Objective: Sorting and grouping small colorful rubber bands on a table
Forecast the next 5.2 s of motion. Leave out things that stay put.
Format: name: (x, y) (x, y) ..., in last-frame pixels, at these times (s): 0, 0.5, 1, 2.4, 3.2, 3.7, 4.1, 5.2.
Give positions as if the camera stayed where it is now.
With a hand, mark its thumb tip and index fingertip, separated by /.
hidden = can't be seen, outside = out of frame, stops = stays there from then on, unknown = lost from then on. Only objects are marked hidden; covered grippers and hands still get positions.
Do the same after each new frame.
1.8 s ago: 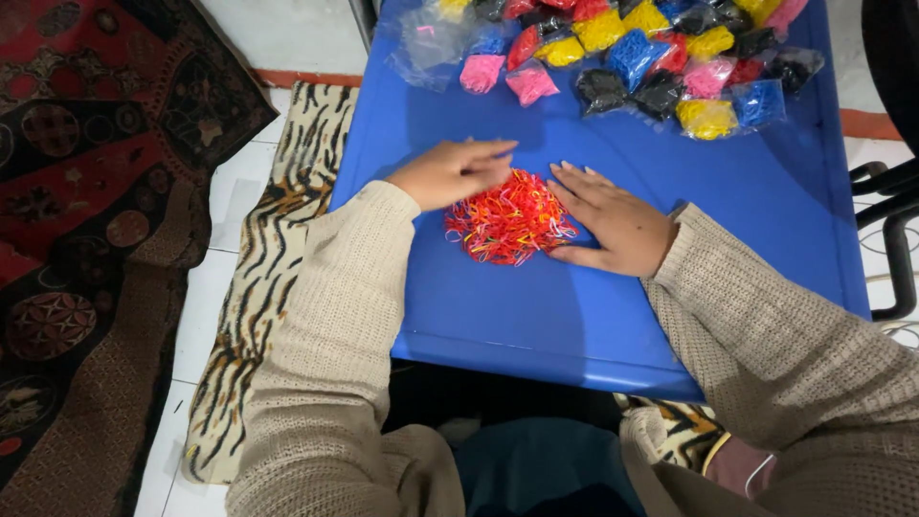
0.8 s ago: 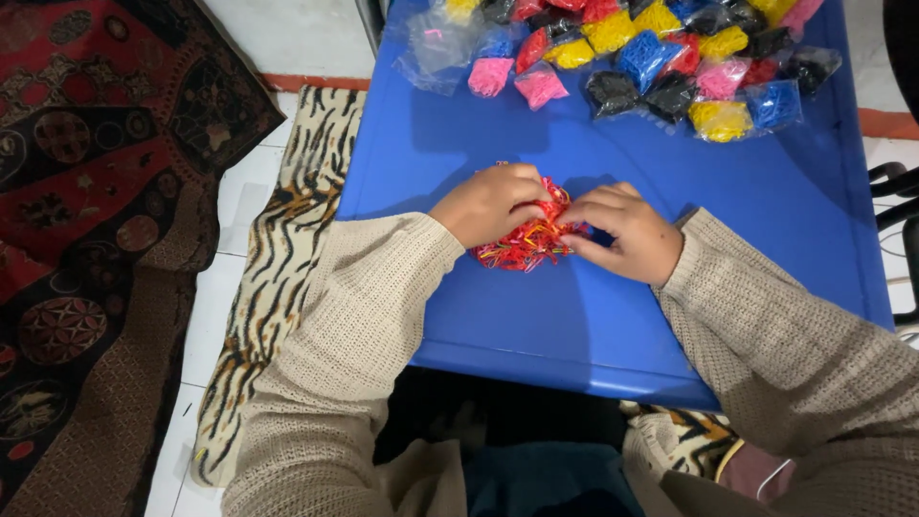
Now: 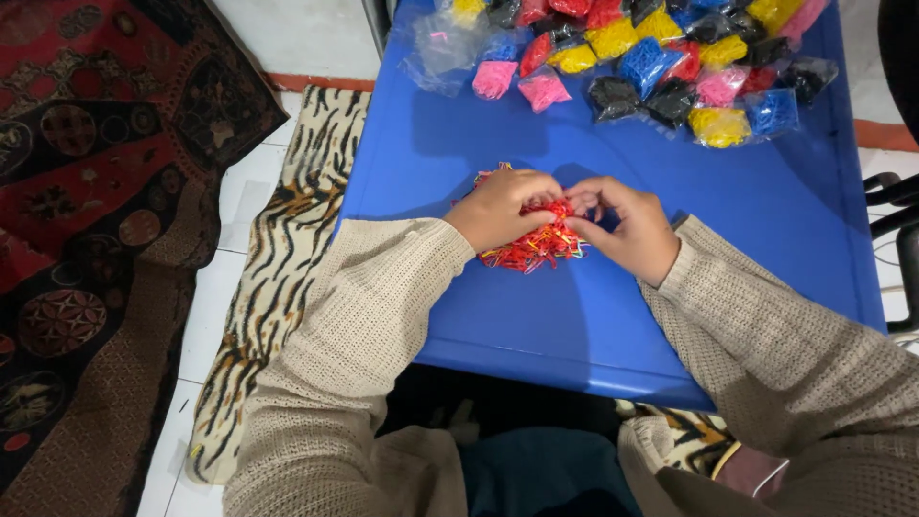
small bunch of red rubber bands: hidden (577, 201) (582, 193) (578, 204) (588, 198) (590, 198) stops
left hand: (557, 217)/(564, 199) (550, 216)/(565, 187) (548, 222)/(569, 184) (578, 218)/(561, 204) (572, 201)/(577, 199) (557, 197)/(558, 198) (576, 210)/(577, 205) (588, 227)/(572, 210)
right hand: (567, 223)/(568, 193) (577, 210)/(578, 193) (584, 199)/(579, 183) (576, 210)/(576, 197) (585, 198)/(586, 186) (588, 199)/(587, 185) (591, 196)/(589, 182) (599, 193)/(595, 181)

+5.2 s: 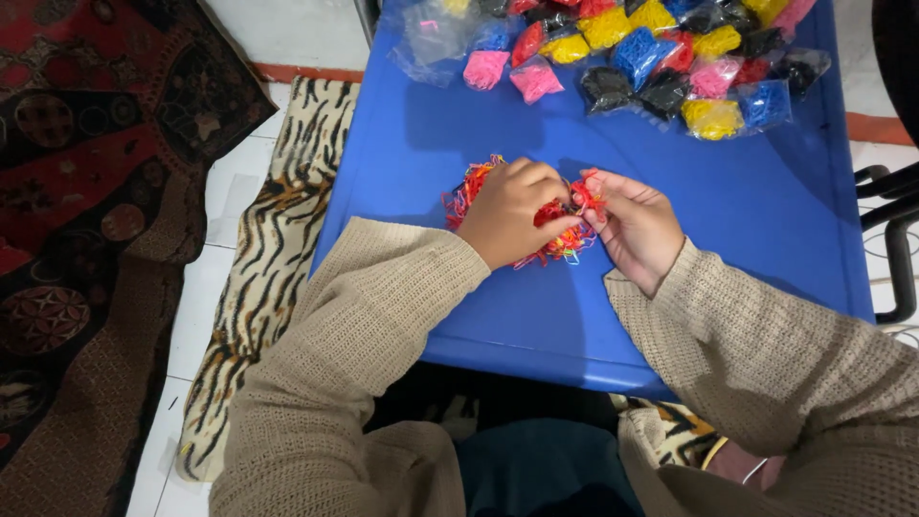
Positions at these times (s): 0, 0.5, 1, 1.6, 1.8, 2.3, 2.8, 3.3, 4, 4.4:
small bunch of red rubber bands: (587, 194) (587, 192) (588, 191) (622, 162) (634, 153) (629, 175) stops
left hand: (580, 221)/(563, 204) (568, 216)/(559, 215) (579, 215)/(576, 210) (552, 209)/(544, 211) (542, 201)/(531, 199) (519, 178)/(520, 167) (549, 257)/(555, 208) (535, 204)/(547, 194) (548, 225)/(580, 164) (567, 229)/(591, 180)
right hand: (590, 187)/(587, 175) (588, 183)/(586, 172) (591, 184)/(588, 173) (630, 158)/(623, 149) (645, 147)/(643, 135) (672, 170)/(632, 133) (562, 251)/(560, 223) (573, 226)/(570, 209) (559, 231)/(557, 198) (565, 216)/(565, 197)

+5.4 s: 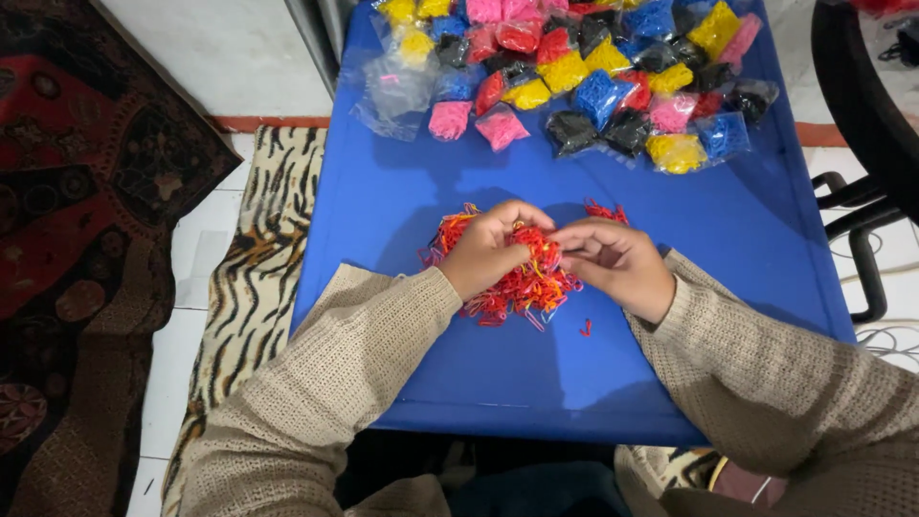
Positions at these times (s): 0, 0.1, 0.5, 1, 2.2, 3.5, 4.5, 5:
left hand: (528, 248)/(551, 222) (539, 256)/(559, 226) (546, 252)/(553, 240) (530, 236)/(545, 225) (530, 247)/(546, 238) (556, 288)/(552, 234) (542, 261)/(551, 245) (558, 264)/(555, 245)
right hand: (558, 265)/(552, 237) (556, 269)/(551, 243) (559, 257)/(555, 246) (563, 255)/(561, 238) (556, 273)/(552, 265) (563, 250)/(561, 234) (561, 256)/(558, 244) (560, 256)/(558, 242)

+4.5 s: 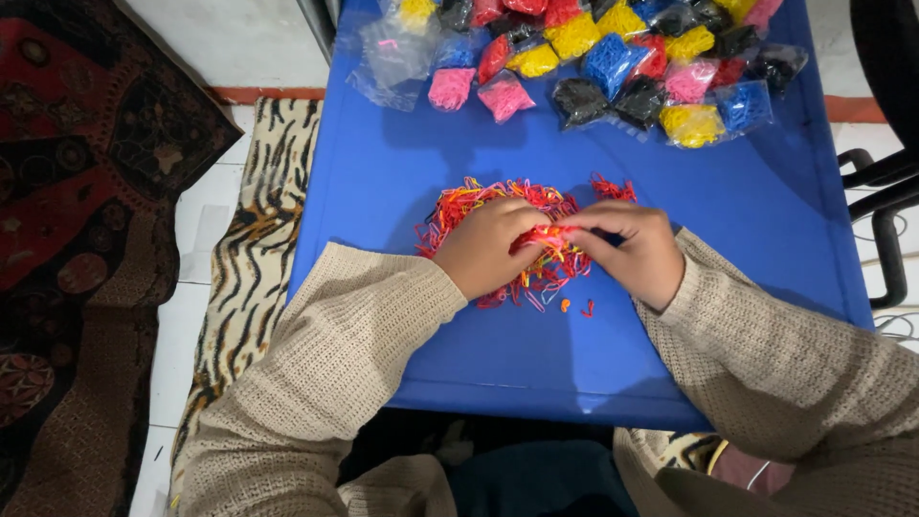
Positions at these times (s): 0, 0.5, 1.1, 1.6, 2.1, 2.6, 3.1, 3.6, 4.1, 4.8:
left hand: (543, 242)/(554, 225) (559, 245)/(557, 225) (548, 230)/(557, 224) (554, 233)/(559, 232) (566, 252)/(558, 232) (560, 241)/(557, 237) (557, 232)/(556, 227) (547, 238)/(551, 208) (582, 267)/(578, 248) (581, 255)/(584, 246)
right hand: (563, 237)/(560, 224) (562, 237)/(561, 221) (570, 231)/(568, 217) (558, 248)/(557, 220) (563, 238)/(561, 224) (569, 228)/(571, 216) (570, 231)/(570, 217) (573, 225)/(574, 213) (586, 223)/(577, 216) (578, 231)/(571, 224)

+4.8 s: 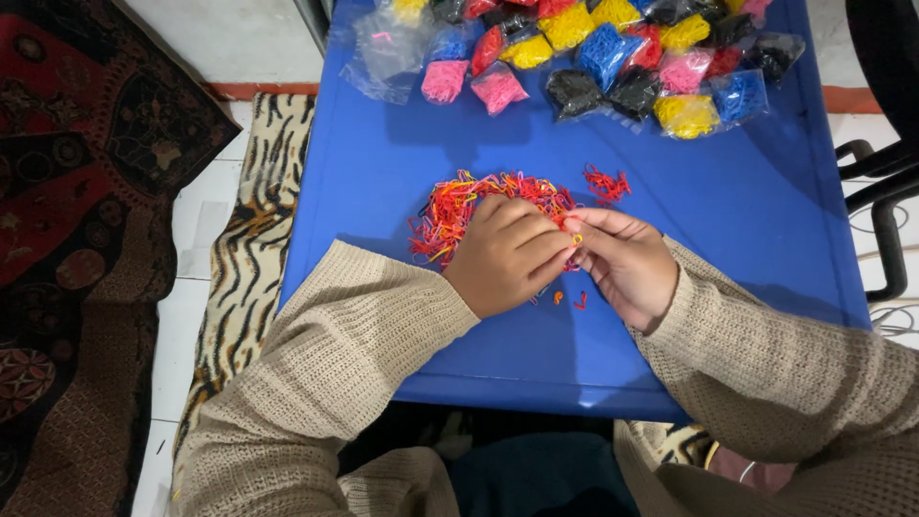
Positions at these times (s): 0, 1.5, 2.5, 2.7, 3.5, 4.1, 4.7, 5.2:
left hand: (573, 247)/(576, 238) (548, 220)/(553, 209) (546, 219)/(552, 215) (542, 219)/(539, 214) (536, 205)/(521, 230) (530, 203)/(497, 227) (518, 203)/(517, 203) (579, 299)/(599, 284)
right hand: (572, 224)/(565, 217) (631, 161)/(638, 143) (578, 207)/(577, 204) (602, 180)/(611, 181) (633, 150)/(639, 158) (629, 161)/(634, 159) (605, 201)/(579, 180) (600, 189)/(585, 175)

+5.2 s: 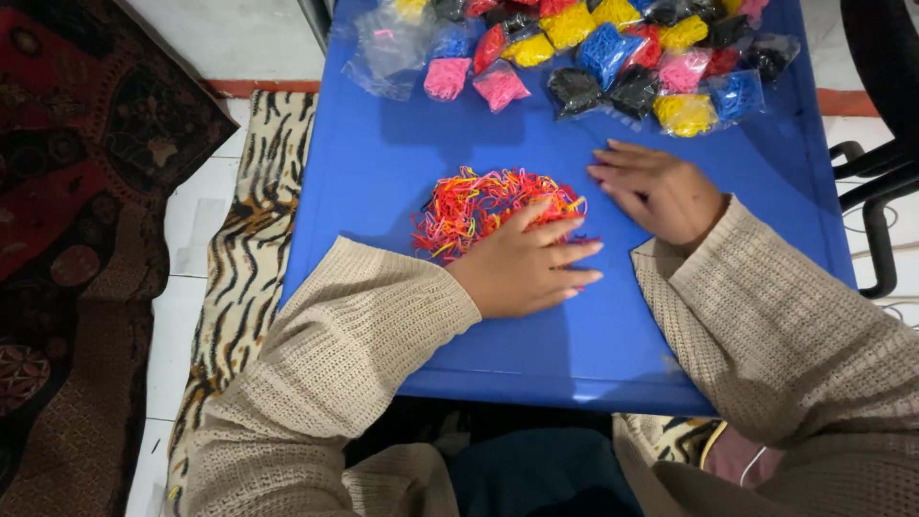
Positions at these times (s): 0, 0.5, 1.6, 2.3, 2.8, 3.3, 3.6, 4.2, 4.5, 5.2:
pile of mixed-color rubber bands: (497, 218) (513, 229) (511, 230) (509, 220) (510, 226) (503, 223) (512, 229) (508, 237) stops
left hand: (580, 293)/(600, 279) (522, 201)/(518, 187) (532, 275)/(534, 229) (528, 252)/(528, 236) (524, 240)/(521, 227) (500, 208)/(525, 192) (547, 202)/(539, 150) (539, 189)/(541, 187) (550, 214)/(554, 206) (538, 213)/(547, 199)
right hand: (601, 185)/(587, 171) (593, 201)/(581, 181) (535, 253)/(537, 229) (537, 249)/(537, 235) (548, 239)/(545, 234) (557, 235)/(553, 225) (565, 222)/(557, 215) (579, 211)/(571, 183) (562, 223)/(552, 186) (569, 214)/(562, 207)

